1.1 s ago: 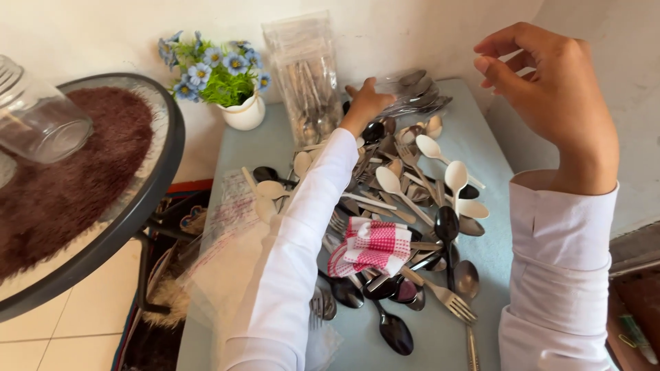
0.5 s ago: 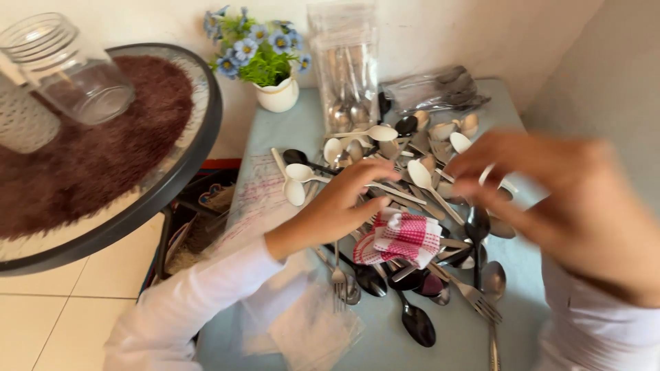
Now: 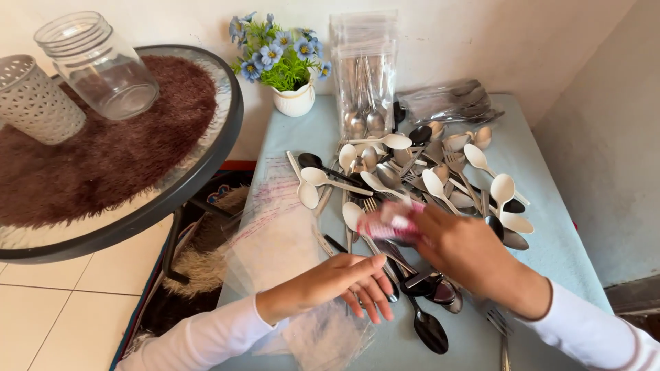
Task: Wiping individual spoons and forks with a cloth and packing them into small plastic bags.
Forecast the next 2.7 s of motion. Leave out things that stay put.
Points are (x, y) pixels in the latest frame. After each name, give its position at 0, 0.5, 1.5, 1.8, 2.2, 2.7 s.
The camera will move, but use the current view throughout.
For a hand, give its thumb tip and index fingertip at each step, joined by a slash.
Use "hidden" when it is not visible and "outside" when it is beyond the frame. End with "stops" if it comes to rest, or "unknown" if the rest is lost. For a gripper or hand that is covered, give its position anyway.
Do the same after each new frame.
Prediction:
red and white checkered cloth: (392, 222) (355, 209) (355, 206) (350, 235) (347, 236) (348, 249)
metal spoon: hidden hidden hidden (390, 246) (391, 259) (399, 263)
left hand: (383, 255)/(389, 298) (358, 222)/(372, 214) (367, 252)/(371, 204) (377, 261)/(378, 230) (373, 249)/(373, 232) (346, 254)/(356, 231)
right hand: (418, 239)/(404, 212) (440, 213)/(438, 208) (458, 230)/(437, 216) (422, 275)/(399, 264) (414, 284)/(393, 259) (425, 289)/(408, 267)

